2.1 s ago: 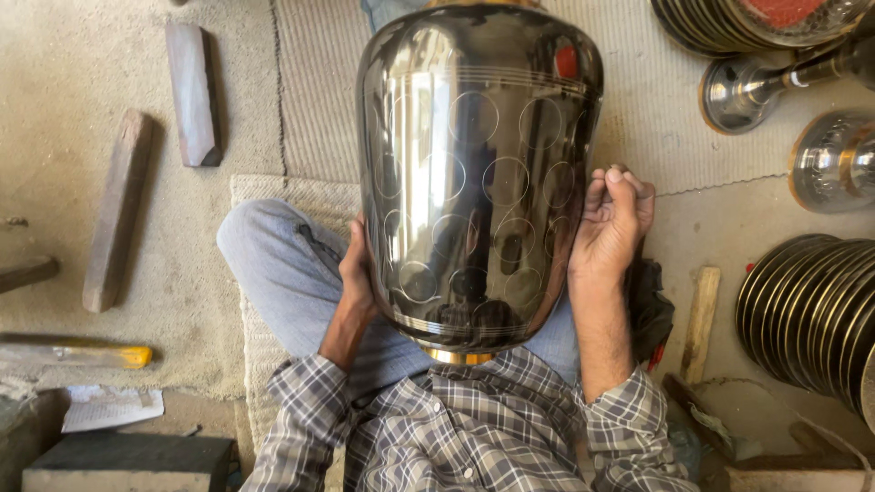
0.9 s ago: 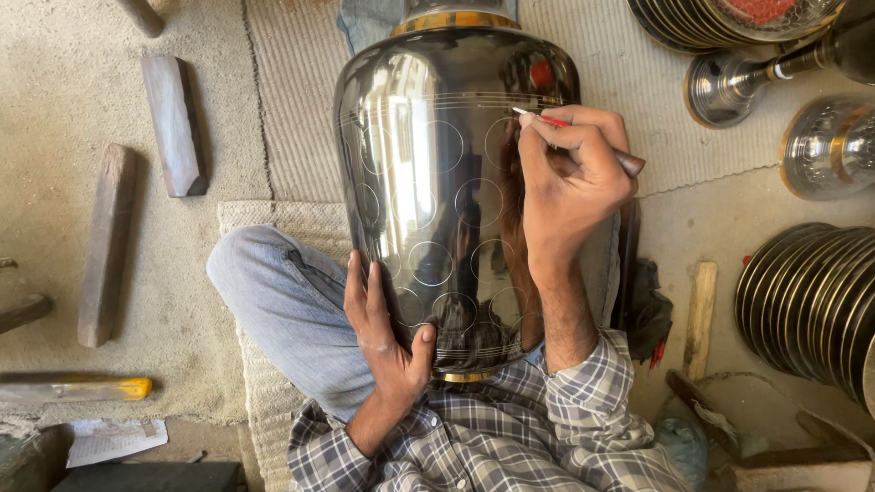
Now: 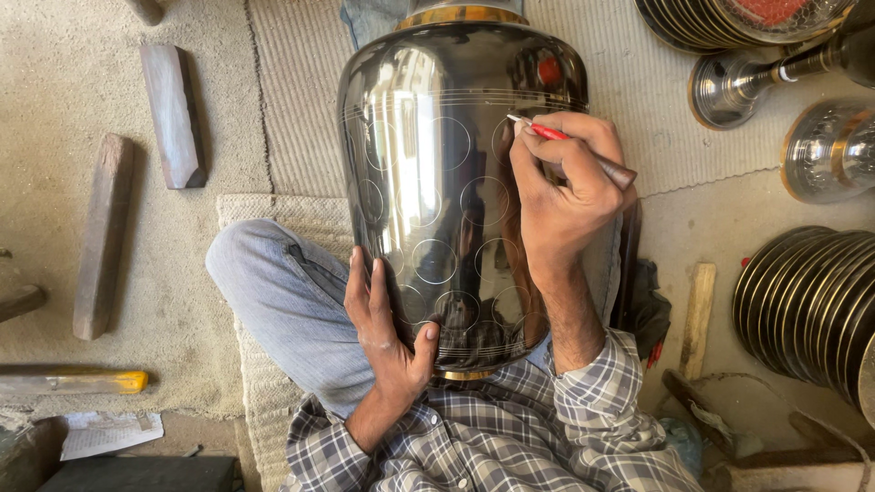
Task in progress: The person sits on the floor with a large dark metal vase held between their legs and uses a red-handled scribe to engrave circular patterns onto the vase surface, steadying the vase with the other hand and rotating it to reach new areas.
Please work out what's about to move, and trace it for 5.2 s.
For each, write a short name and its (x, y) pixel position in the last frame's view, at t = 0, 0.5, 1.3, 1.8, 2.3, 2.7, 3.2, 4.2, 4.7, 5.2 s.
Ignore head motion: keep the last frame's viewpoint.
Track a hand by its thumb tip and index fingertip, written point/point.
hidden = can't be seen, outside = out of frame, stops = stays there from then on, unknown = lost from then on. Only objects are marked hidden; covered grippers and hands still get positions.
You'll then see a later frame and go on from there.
red-handled scribe: (571, 144) (574, 157) (574, 156) (583, 184) (562, 247) (557, 247) (542, 268) (559, 250) (569, 259) (545, 269)
right hand: (517, 128)/(526, 144) (516, 145)/(530, 156) (513, 160)/(531, 169) (526, 190)/(543, 198) (511, 227)/(522, 238) (504, 225)/(517, 238) (486, 250)/(501, 261) (515, 260)/(531, 269) (531, 260)/(545, 272) (491, 274)/(507, 277)

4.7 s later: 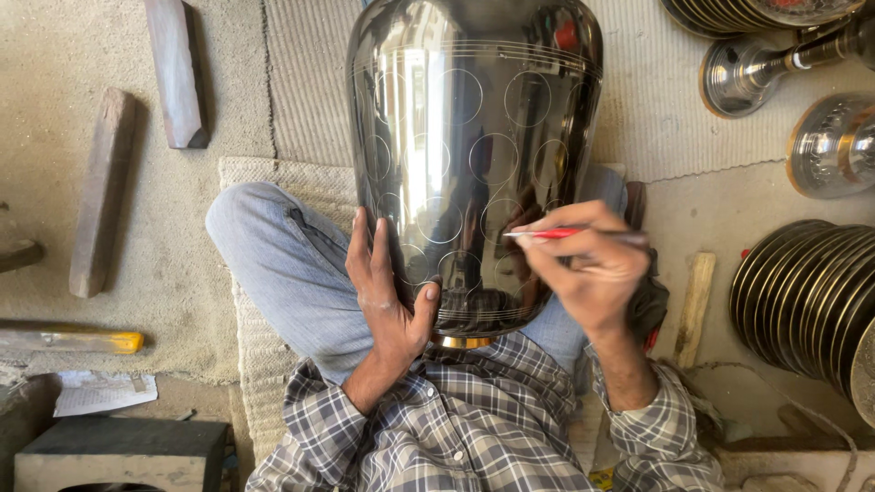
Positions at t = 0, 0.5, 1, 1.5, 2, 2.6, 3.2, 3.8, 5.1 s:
red-handled scribe: (574, 235) (550, 242) (549, 247) (550, 267) (546, 305) (563, 265) (625, 157) (624, 154) (592, 95)
left hand: (436, 281)/(377, 221) (438, 278)/(381, 221) (438, 278)/(381, 220) (438, 276)/(381, 219) (439, 278)/(381, 220) (424, 274)/(377, 216) (350, 197)/(365, 167) (420, 270)/(366, 214) (432, 274)/(377, 216)
right hand: (536, 236)/(549, 247) (495, 245)/(511, 248) (494, 252)/(512, 255) (495, 268)/(511, 270) (491, 296)/(509, 302) (525, 267)/(535, 278) (612, 156)/(624, 162) (595, 146)/(605, 143) (540, 80)/(548, 93)

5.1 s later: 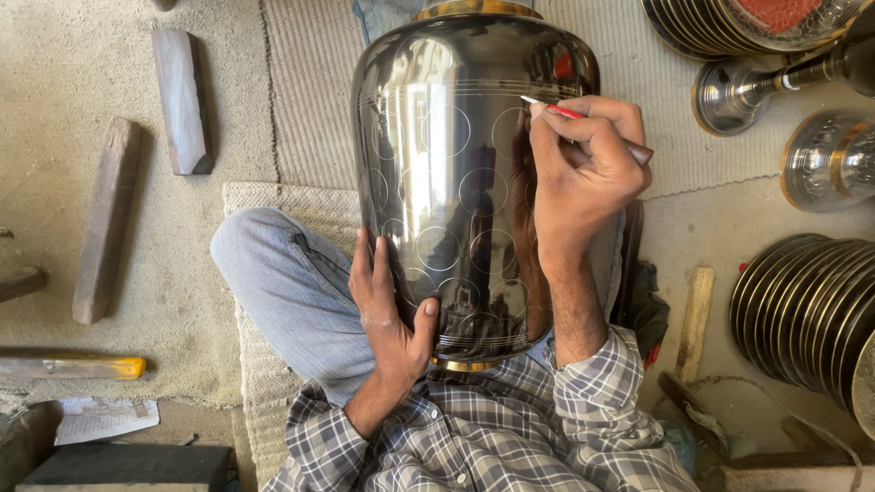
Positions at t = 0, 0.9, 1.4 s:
red-handled scribe: (587, 124) (572, 139) (571, 159)
right hand: (536, 110)/(544, 123) (519, 126)/(531, 141) (520, 151)/(531, 162)

